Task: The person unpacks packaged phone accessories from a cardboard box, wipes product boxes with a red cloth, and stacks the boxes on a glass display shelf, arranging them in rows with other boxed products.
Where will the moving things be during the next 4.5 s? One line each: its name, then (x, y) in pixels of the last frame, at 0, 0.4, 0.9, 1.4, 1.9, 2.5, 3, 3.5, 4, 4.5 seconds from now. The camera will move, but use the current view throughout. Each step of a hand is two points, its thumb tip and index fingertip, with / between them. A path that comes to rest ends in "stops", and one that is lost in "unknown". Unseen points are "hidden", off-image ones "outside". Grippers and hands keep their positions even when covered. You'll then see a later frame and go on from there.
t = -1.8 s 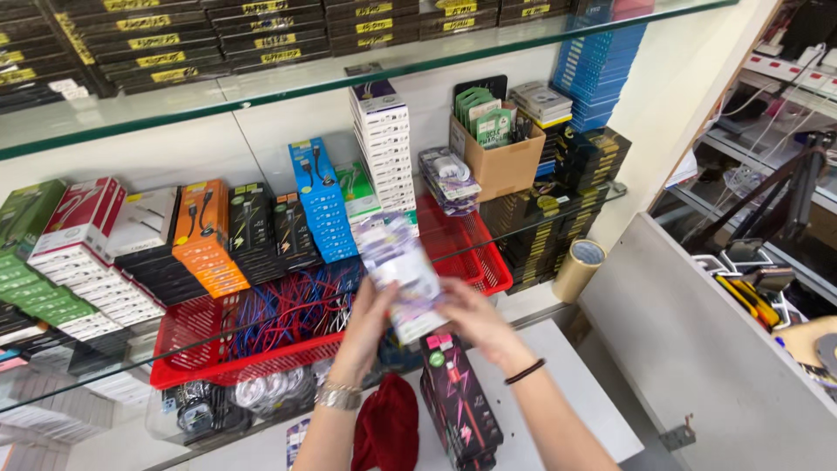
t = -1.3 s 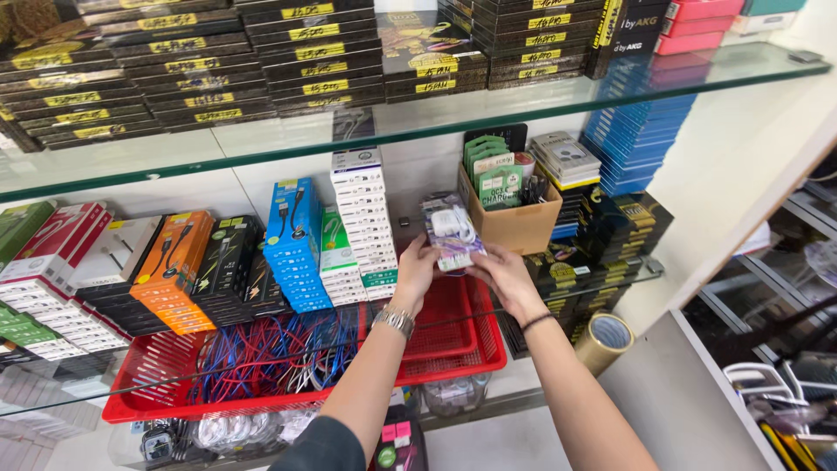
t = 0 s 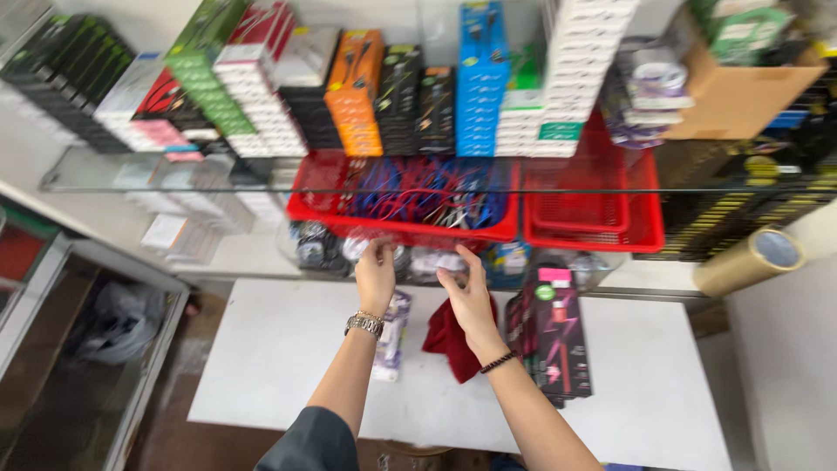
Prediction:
red cloth: (452, 335) (461, 322) (434, 292) (453, 261) (408, 284) (458, 312) (456, 343) (500, 344) hidden hidden
purple charger blister pack: (391, 335) (386, 325) (405, 292) (406, 303) (383, 239) (417, 270) (380, 272) (625, 157) (675, 64) (678, 52)
left hand: (390, 247)/(391, 242) (410, 346)/(365, 307) (435, 325)/(409, 277) (429, 301)/(414, 268) (397, 246)/(389, 234) (424, 251)/(413, 248) (385, 256)/(364, 255) (590, 174)/(563, 138) (624, 83)/(601, 74) (618, 102)/(599, 85)
right hand: (441, 277)/(457, 254) (439, 352)/(453, 318) (432, 274)/(440, 252) (456, 240)/(452, 234) (410, 288)/(412, 247) (470, 282)/(454, 275) (443, 326)/(455, 312) (603, 239)/(589, 218) (666, 103)/(645, 103) (670, 131)/(641, 140)

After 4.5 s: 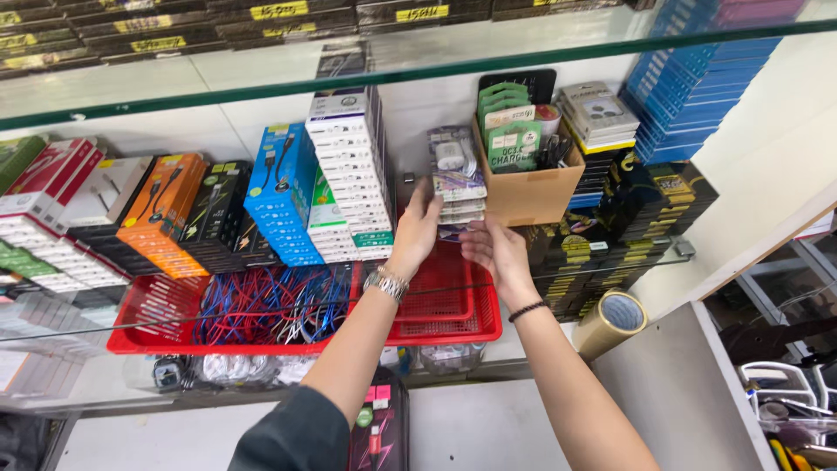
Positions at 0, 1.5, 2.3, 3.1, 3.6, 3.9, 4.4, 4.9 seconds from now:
red cloth: hidden (356, 443) (323, 360) (314, 425) outside stops
black and pink cable box: (377, 425) (216, 441) (269, 468) (194, 390) (257, 392) (398, 315) (422, 243) (413, 229)
left hand: (437, 197)/(426, 180) (205, 393)/(253, 384) (300, 405)/(319, 387) (208, 359)/(232, 354) (256, 354)/(261, 347) (378, 319)/(377, 288) (412, 289)/(409, 274) (408, 270)/(407, 259)
right hand: (489, 218)/(472, 225) (317, 470)/(340, 419) (310, 348)/(327, 329) (296, 419)/(306, 391) (329, 431)/(361, 402) (419, 368)/(444, 335) (430, 265)/(459, 243) (415, 265)/(431, 239)

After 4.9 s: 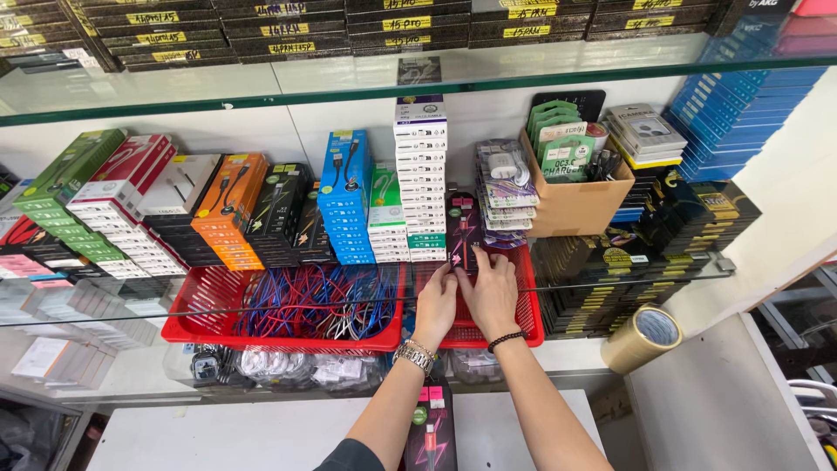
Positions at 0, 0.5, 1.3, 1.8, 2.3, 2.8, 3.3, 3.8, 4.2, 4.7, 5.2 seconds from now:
red cloth: outside outside outside outside (363, 414) (432, 382) (459, 365) (475, 423) outside stops
black and pink cable box: (464, 235) (463, 217) (461, 236) (461, 236) (461, 236) (461, 236) (461, 236) (461, 236) (461, 236) hidden hidden
black and pink cable box: (430, 432) (430, 432) (430, 432) (369, 413) (294, 416) (367, 448) (425, 418) (414, 368) (446, 364) (469, 234) (463, 221)
left hand: (450, 276)/(447, 266) (441, 277)/(437, 264) (435, 379)/(412, 340) (364, 372)/(374, 357) (286, 365)/(324, 365) (389, 382)/(399, 364) (422, 352)/(420, 337) (387, 331)/(399, 330) (425, 323)/(427, 313) (439, 290)/(445, 281) (425, 304)/(435, 301)
right hand: (459, 271)/(475, 247) (450, 266)/(469, 246) (456, 354)/(475, 344) (408, 386)/(414, 362) (360, 422)/(368, 401) (409, 352)/(421, 335) (457, 347)/(456, 326) (477, 402)/(471, 387) (493, 384)/(480, 367) (484, 258)/(486, 243) (483, 255)/(485, 246)

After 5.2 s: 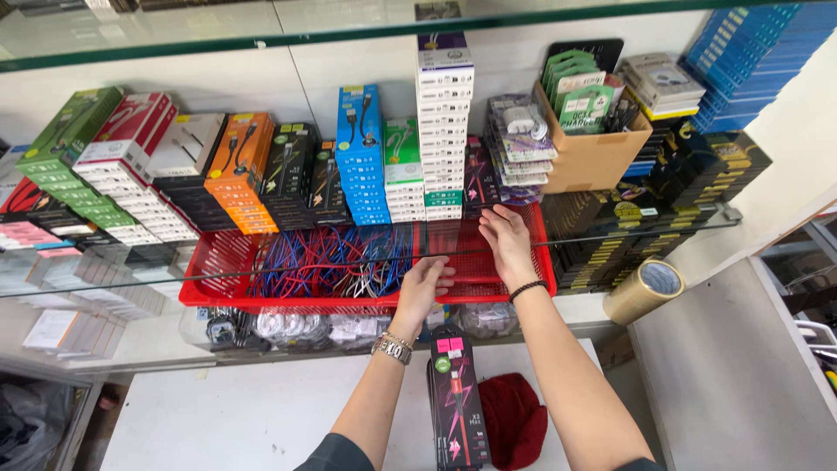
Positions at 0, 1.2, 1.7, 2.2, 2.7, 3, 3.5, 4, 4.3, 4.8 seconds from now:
red cloth: (513, 420) (476, 342) (563, 293) (547, 300) (513, 322) (521, 397) (511, 409) stops
black and pink cable box: (458, 399) (461, 336) (491, 321) (486, 343) (480, 316) (464, 303) (501, 190) (480, 174) (474, 169) (474, 169)
left hand: (439, 262)/(447, 260) (438, 300)/(472, 303) (491, 301)/(474, 276) (488, 297)/(477, 284) (466, 266)/(453, 260) (435, 255)/(429, 252) (473, 217)/(456, 196) (472, 240)/(470, 230) (451, 257)/(452, 250) (455, 359)/(419, 336)
right hand: (494, 213)/(495, 204) (477, 325)/(487, 308) (558, 258)/(547, 247) (556, 265)/(530, 259) (493, 311)/(483, 298) (497, 379)/(520, 358) (511, 227)/(514, 207) (486, 223)/(487, 209) (486, 221)/(490, 203) (486, 417)/(489, 375)

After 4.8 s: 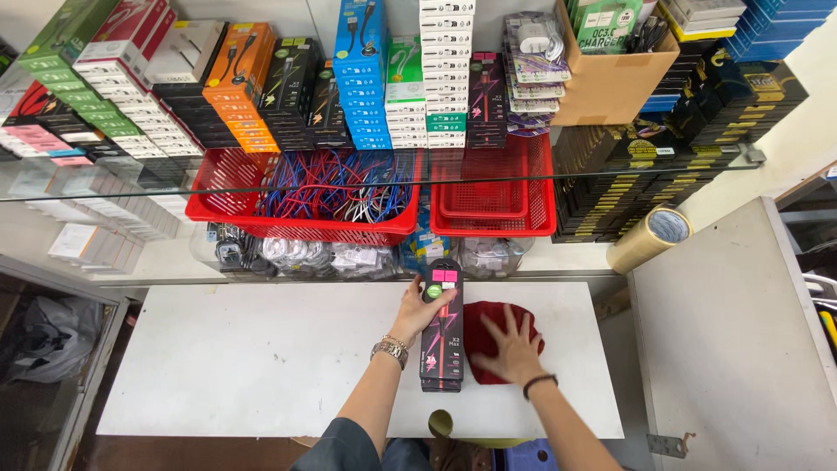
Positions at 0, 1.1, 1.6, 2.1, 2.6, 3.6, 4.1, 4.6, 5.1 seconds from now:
red cloth: (500, 341) (484, 240) (491, 275) (495, 343) (503, 335) (503, 335) (495, 348) (483, 303) (495, 274)
black and pink cable box: (442, 323) (458, 266) (466, 275) (442, 263) (504, 123) (485, 86) stops
black and pink cable box: hidden (445, 337) (445, 337) (445, 337) (445, 337) (445, 337) (433, 311) (465, 301) (453, 280)
left hand: (454, 293)/(421, 271) (476, 263)/(461, 240) (457, 230)/(442, 214) (424, 223)/(421, 219) (480, 163)/(464, 139) (447, 231)/(441, 218) (438, 290)/(426, 278) (459, 260)/(476, 263) (467, 273)/(453, 254)
right hand: (480, 351)/(487, 312) (494, 220)/(483, 205) (481, 248)/(473, 235) (494, 307)/(504, 295) (514, 166)/(529, 140) (512, 189)/(503, 183) (492, 347)/(500, 332) (486, 250)/(496, 233) (492, 225)/(489, 209)

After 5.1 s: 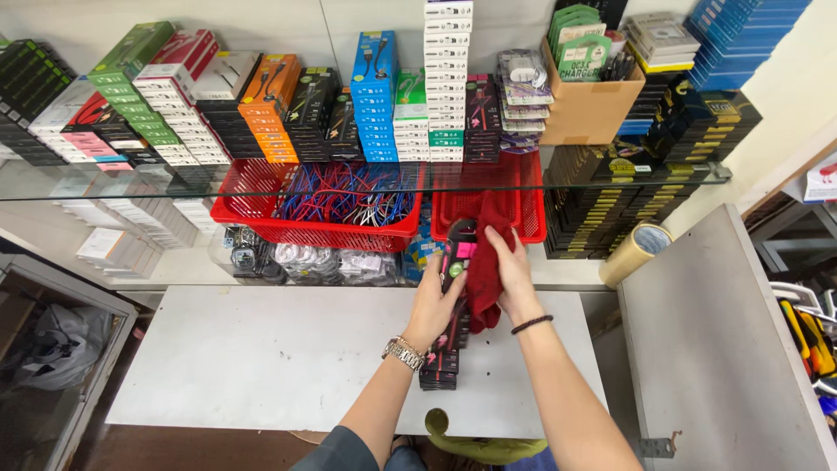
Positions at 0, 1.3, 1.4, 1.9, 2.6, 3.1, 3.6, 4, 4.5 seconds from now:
red cloth: (488, 266) (425, 242) (432, 263) (493, 291) (511, 350) stops
black and pink cable box: (452, 285) (410, 258) (412, 250) (451, 243) (511, 264) (560, 220) (502, 123) (497, 111) (484, 110)
black and pink cable box: (439, 360) (439, 360) (439, 360) (439, 360) (439, 360) (439, 360) (439, 360) (439, 360) (438, 329)
left hand: (465, 273)/(452, 256) (400, 219)/(425, 206) (406, 216)/(425, 208) (454, 209)/(457, 204) (519, 218)/(516, 223) (551, 200)/(545, 195) (476, 170)/(481, 176) (452, 181)/(456, 185) (450, 315)/(411, 290)
right hand: (487, 231)/(486, 218) (412, 229)/(422, 197) (421, 265)/(429, 226) (478, 252)/(488, 229) (536, 288)/(528, 277) (573, 256)/(578, 236) (521, 154)/(526, 141) (518, 145)/(527, 136) (489, 290)/(506, 268)

